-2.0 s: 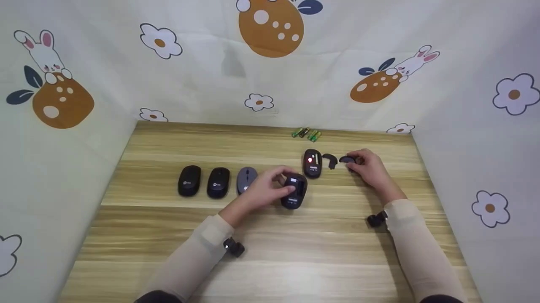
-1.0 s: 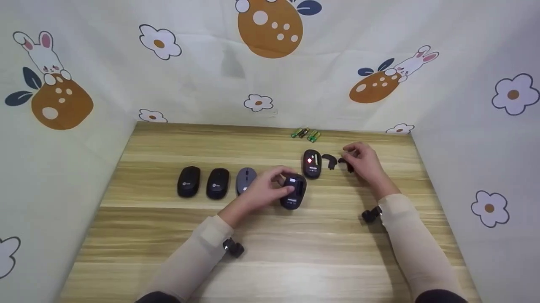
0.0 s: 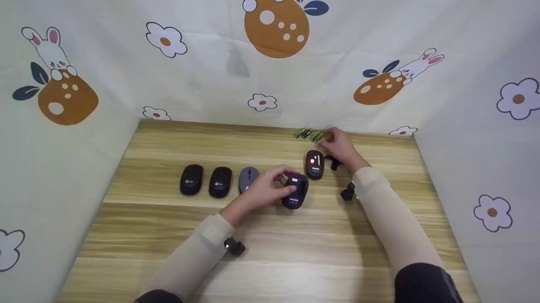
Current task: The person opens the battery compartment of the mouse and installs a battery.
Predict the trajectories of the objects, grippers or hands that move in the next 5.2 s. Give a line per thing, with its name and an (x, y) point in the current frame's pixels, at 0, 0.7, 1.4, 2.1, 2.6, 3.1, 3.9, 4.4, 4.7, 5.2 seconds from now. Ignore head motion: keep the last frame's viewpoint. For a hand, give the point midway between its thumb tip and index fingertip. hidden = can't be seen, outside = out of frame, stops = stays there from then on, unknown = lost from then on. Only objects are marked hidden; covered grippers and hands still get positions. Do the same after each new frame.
green AA battery: (319, 137) (320, 136) (325, 135) (327, 137) (324, 142) (315, 156) (306, 177) (303, 182) stops
right hand: (317, 140) (315, 139) (321, 140) (323, 138) (321, 142) (314, 155) (306, 175) (301, 181) stops

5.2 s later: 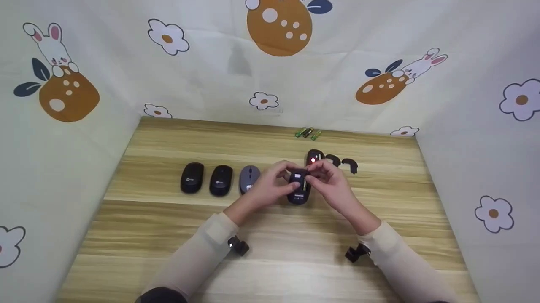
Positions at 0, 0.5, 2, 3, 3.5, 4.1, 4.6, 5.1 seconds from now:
black wireless mouse: (299, 187) (300, 187) (300, 176) (297, 165) stops
green AA battery: (305, 183) (306, 184) (304, 170) (301, 159) stops
left hand: (298, 180) (299, 181) (292, 177) (292, 167) stops
right hand: (304, 178) (305, 178) (301, 178) (297, 168) stops

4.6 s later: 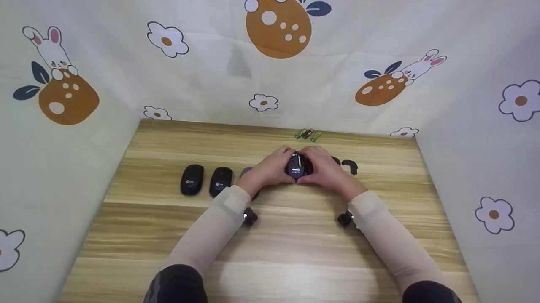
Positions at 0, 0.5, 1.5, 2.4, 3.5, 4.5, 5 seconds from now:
gray wireless mouse: (247, 173) (247, 173) (247, 173) (251, 183) (251, 187) (269, 178) (274, 175)
left hand: (294, 169) (292, 167) (274, 168) (249, 185) (250, 186) (263, 180) (267, 177)
right hand: (293, 170) (295, 171) (284, 176) (253, 187) (252, 189) (270, 179) (274, 177)

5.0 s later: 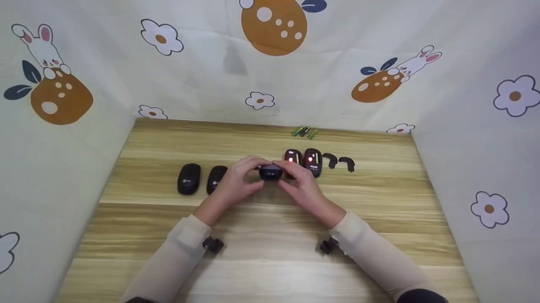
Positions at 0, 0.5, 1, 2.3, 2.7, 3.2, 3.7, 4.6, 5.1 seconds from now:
gray wireless mouse: (271, 173) (274, 172) (275, 176) (279, 183) (281, 184) (283, 187) stops
black curved battery cover: hidden hidden (277, 165) (281, 171) (283, 171) (287, 171) (292, 165) (310, 162) (326, 161)
left hand: (265, 175) (271, 174) (272, 171) (275, 176) (278, 176) stops
right hand: (272, 175) (274, 173) (277, 172) (279, 175) (281, 176) (283, 172) (289, 167) (306, 162) (322, 163)

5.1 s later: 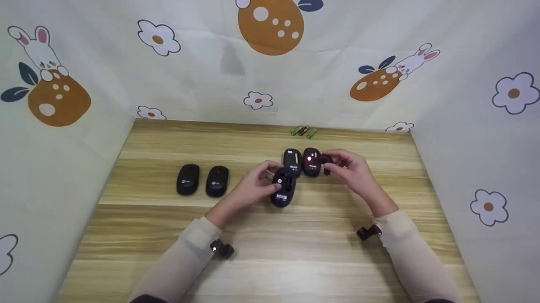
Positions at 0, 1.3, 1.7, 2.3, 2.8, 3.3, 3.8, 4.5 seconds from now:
black curved battery cover: (325, 161) (362, 157) (365, 159) (363, 160) stops
right hand: (320, 162) (358, 158) (361, 160) (361, 160) (361, 162) (362, 157) (345, 147) (319, 136)

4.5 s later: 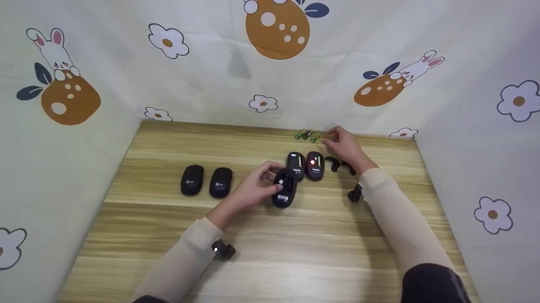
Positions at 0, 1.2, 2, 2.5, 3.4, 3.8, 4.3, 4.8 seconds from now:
green AA battery: (316, 137) (315, 136) (318, 136) (321, 135) (315, 147) (309, 157) (302, 167) (292, 178)
right hand: (322, 140) (311, 140) (315, 141) (317, 139) (312, 147) (308, 155) (303, 166) (292, 177)

